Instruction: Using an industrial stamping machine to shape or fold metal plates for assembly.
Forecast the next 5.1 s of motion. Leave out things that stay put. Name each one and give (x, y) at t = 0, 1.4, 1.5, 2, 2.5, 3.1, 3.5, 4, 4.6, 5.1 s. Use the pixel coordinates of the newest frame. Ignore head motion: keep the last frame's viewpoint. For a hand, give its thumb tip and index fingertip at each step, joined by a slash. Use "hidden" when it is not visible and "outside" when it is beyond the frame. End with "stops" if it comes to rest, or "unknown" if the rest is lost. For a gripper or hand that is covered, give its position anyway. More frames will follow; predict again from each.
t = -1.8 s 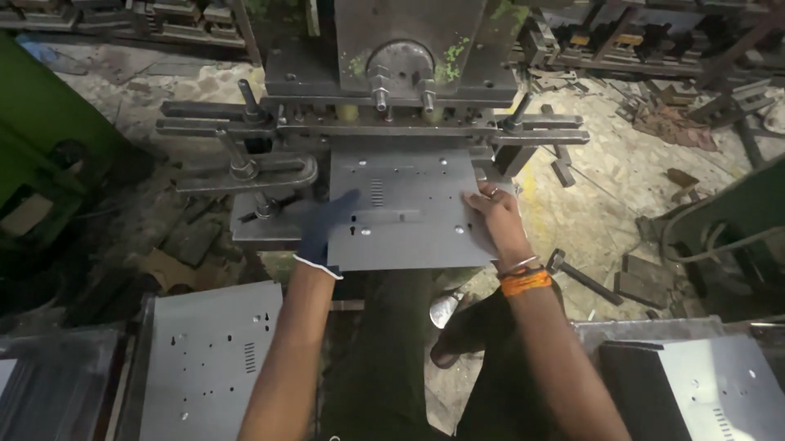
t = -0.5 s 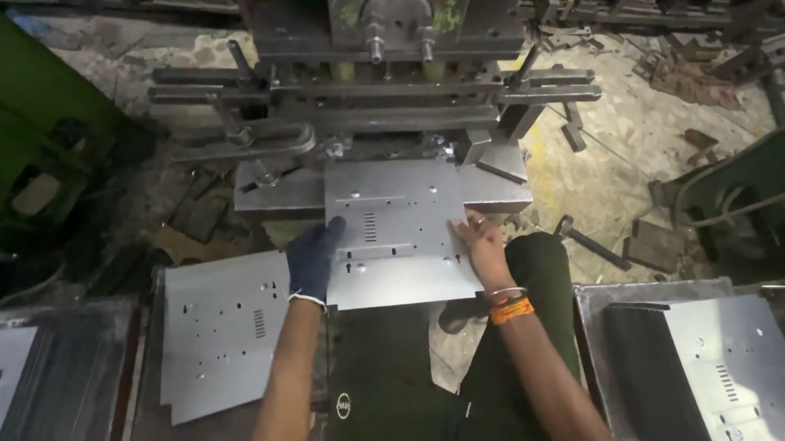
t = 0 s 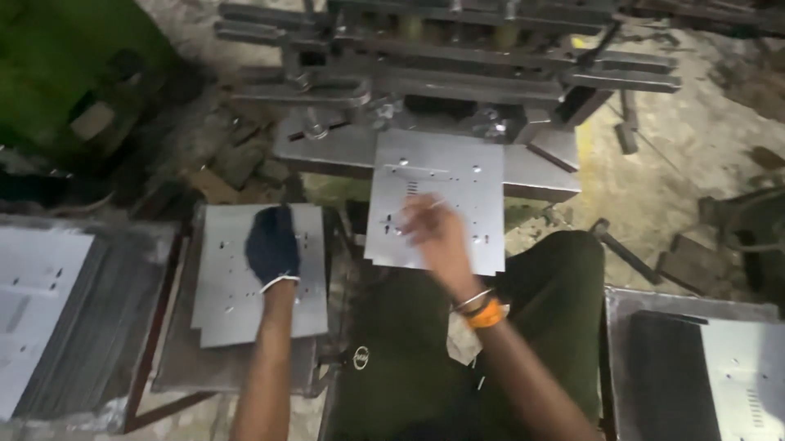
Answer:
perforated grey metal plate: (261, 274) (422, 207) (446, 182) (447, 138) (447, 140) (444, 231) (473, 197) (449, 137) (441, 136) (483, 201)
left hand: (283, 209)/(280, 214) (367, 206)/(372, 194) (388, 174)/(397, 160) (393, 127)/(394, 119) (393, 122)/(397, 119) (380, 184)/(400, 174) (426, 199)/(438, 176) (379, 121)/(394, 110) (371, 115)/(385, 105) (411, 192)/(415, 187)
right hand: (419, 229)/(407, 208) (485, 208)/(482, 201) (510, 186)/(505, 178) (511, 136)/(512, 149) (504, 135)/(512, 149) (456, 175)/(453, 118) (495, 177)/(514, 133) (513, 124)/(507, 128) (503, 123)/(509, 122) (650, 278)/(583, 224)

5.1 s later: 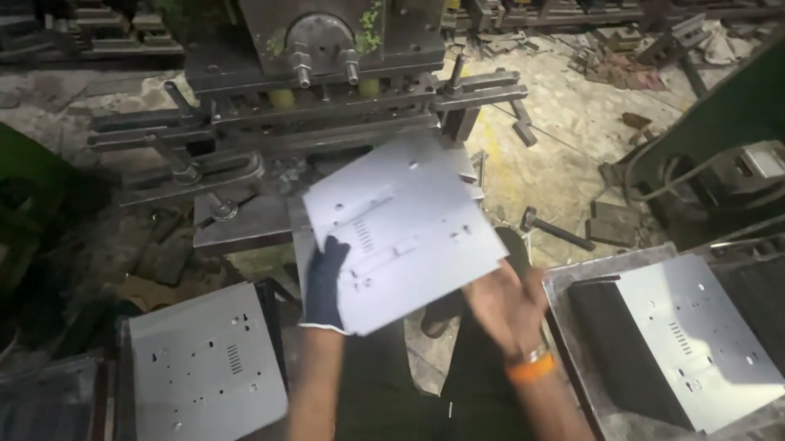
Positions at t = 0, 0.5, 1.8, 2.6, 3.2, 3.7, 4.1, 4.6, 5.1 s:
perforated grey metal plate: (307, 251) hidden hidden (448, 365) hidden hidden hidden hidden hidden
perforated grey metal plate: (400, 233) (367, 259) (361, 259) (434, 386) (429, 366) (391, 345) (385, 333) (385, 331) (395, 339)
left hand: (333, 243)/(338, 236) (290, 247)/(336, 226) (300, 243)/(303, 239) (332, 329)/(335, 314) (359, 322)/(348, 294) (325, 304)/(311, 282) (321, 286)/(315, 253) (333, 283)/(320, 266) (325, 299)/(327, 242)
right hand: (536, 269)/(476, 234) (389, 323)/(344, 304) (417, 244)/(418, 239) (489, 300)/(495, 255) (478, 289)/(479, 269) (424, 282)/(436, 253) (423, 264)/(426, 240) (424, 265)/(429, 243) (439, 258)/(445, 237)

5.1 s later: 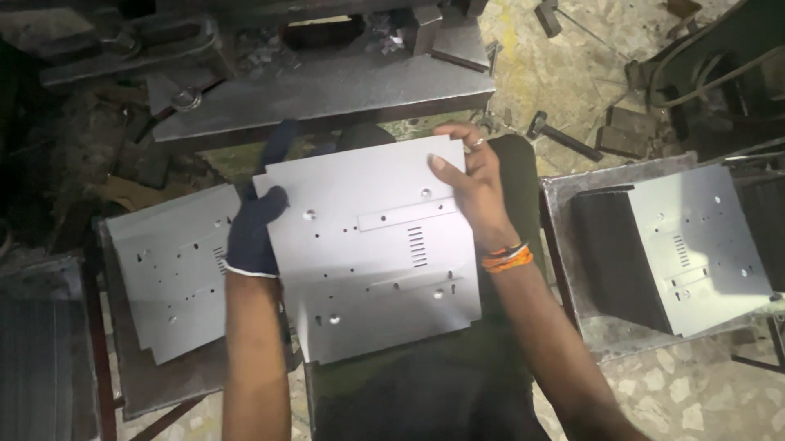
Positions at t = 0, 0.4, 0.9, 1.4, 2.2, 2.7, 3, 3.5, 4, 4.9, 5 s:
perforated grey metal plate: (374, 249) (400, 248) (426, 262) (433, 286) (417, 290) (426, 292) (420, 291) (426, 291) (431, 289) (439, 284) (439, 285)
left hand: (290, 202)/(295, 134) (335, 194)/(343, 152) (370, 215)/(373, 171) (390, 244)/(407, 205) (360, 250)/(349, 209) (367, 259)/(337, 206) (373, 259)/(345, 217) (377, 254)/(346, 219) (385, 254)/(354, 219) (384, 247)/(345, 211) (387, 247)/(348, 212)
right hand: (432, 161)/(441, 135) (460, 162)/(468, 130) (491, 184)/(502, 157) (463, 209)/(467, 177) (369, 228)/(335, 195) (401, 224)/(352, 206) (378, 235)/(362, 196) (379, 233)/(374, 214) (431, 219)/(425, 200) (493, 203)/(497, 190) (489, 205)/(496, 191)

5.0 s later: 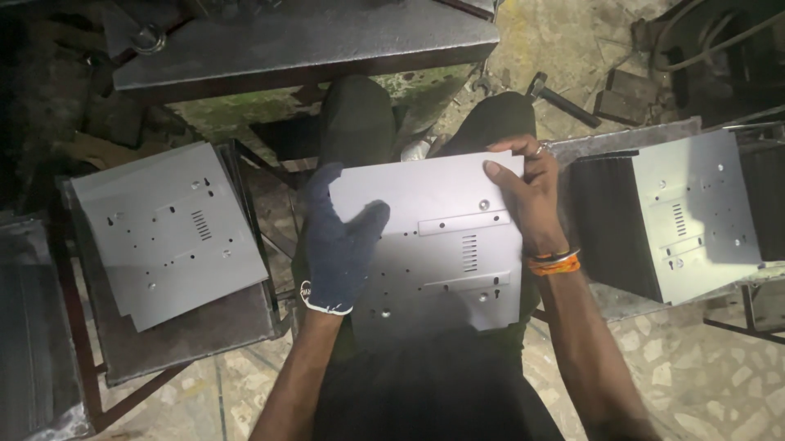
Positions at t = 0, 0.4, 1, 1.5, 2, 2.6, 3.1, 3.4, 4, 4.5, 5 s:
perforated grey metal plate: (432, 251) (432, 253) (427, 265) (422, 263) (417, 268) (419, 276) (421, 271) (427, 266) (473, 268) (483, 278) (468, 269)
left hand: (379, 210)/(336, 169) (374, 213)/(333, 169) (363, 227)/(353, 197) (375, 225)/(375, 211) (371, 228)/(376, 216) (380, 235)/(384, 225) (373, 230)/(372, 219) (349, 230)/(315, 196) (380, 249)/(358, 197) (399, 246)/(381, 210) (392, 236)/(370, 193)
right hand: (488, 168)/(496, 152) (491, 175)/(497, 156) (507, 190)/(515, 175) (479, 175)/(488, 162) (366, 205)/(357, 183) (373, 221)/(366, 197) (494, 189)/(540, 140) (502, 205)/(504, 187) (576, 208)/(626, 179) (579, 228)/(612, 219) (549, 228)/(577, 189)

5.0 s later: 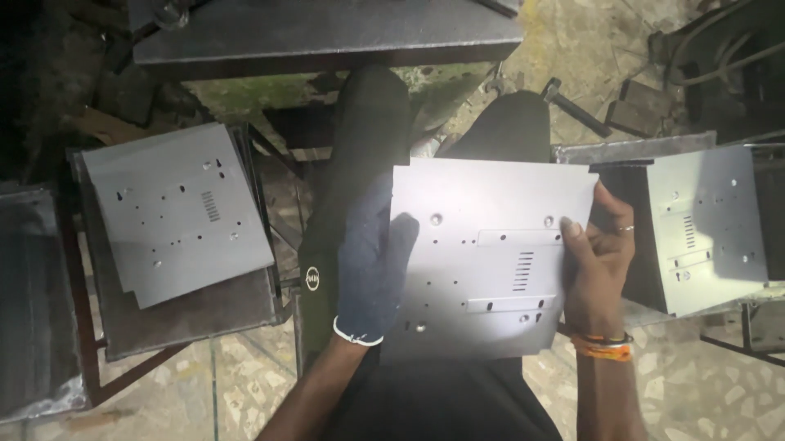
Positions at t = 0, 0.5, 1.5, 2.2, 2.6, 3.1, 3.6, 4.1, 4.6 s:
perforated grey metal plate: hidden (494, 179) (532, 215) (549, 234) (544, 235) (547, 237) (550, 242) stops
perforated grey metal plate: (483, 261) (493, 187) (532, 222) (548, 240) (544, 241) (547, 244) (549, 248) stops
left hand: (411, 222)/(392, 179) (392, 140)/(363, 69) (421, 174)/(394, 104) (416, 215)/(390, 149) (406, 204)/(382, 143) (416, 210)/(389, 154) (423, 206)/(393, 149) (419, 210)/(394, 151) (413, 210)/(385, 153)
right hand: (565, 225)/(595, 189) (607, 137)/(665, 89) (644, 180)/(733, 110) (671, 200)/(735, 151) (666, 204)/(727, 152) (670, 210)/(731, 156) (673, 212)/(732, 160) (669, 215)/(724, 168) (670, 215)/(726, 169)

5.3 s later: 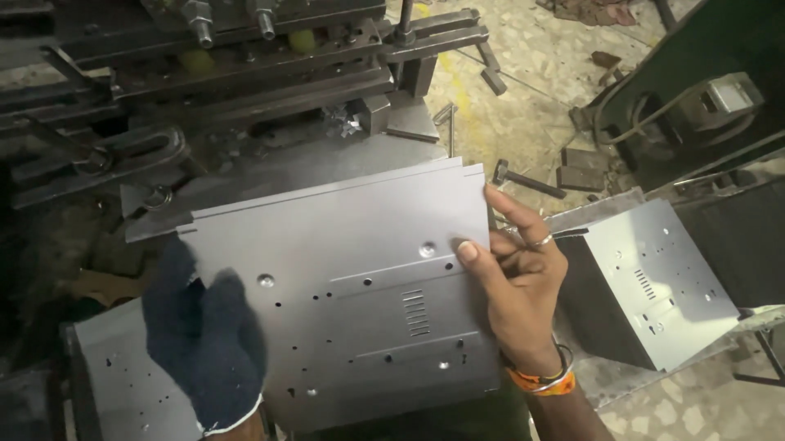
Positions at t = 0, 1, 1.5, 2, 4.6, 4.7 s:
perforated grey metal plate: (356, 300) (344, 308) (343, 307) (347, 312) (344, 319) (344, 319)
perforated grey metal plate: (356, 309) (344, 317) (343, 317) (347, 322) (344, 329) (344, 329)
right hand: (465, 247)/(492, 190) (465, 255)/(492, 201) (465, 259)/(493, 204) (474, 262)/(501, 209) (464, 283)/(491, 217) (465, 283)/(491, 218)

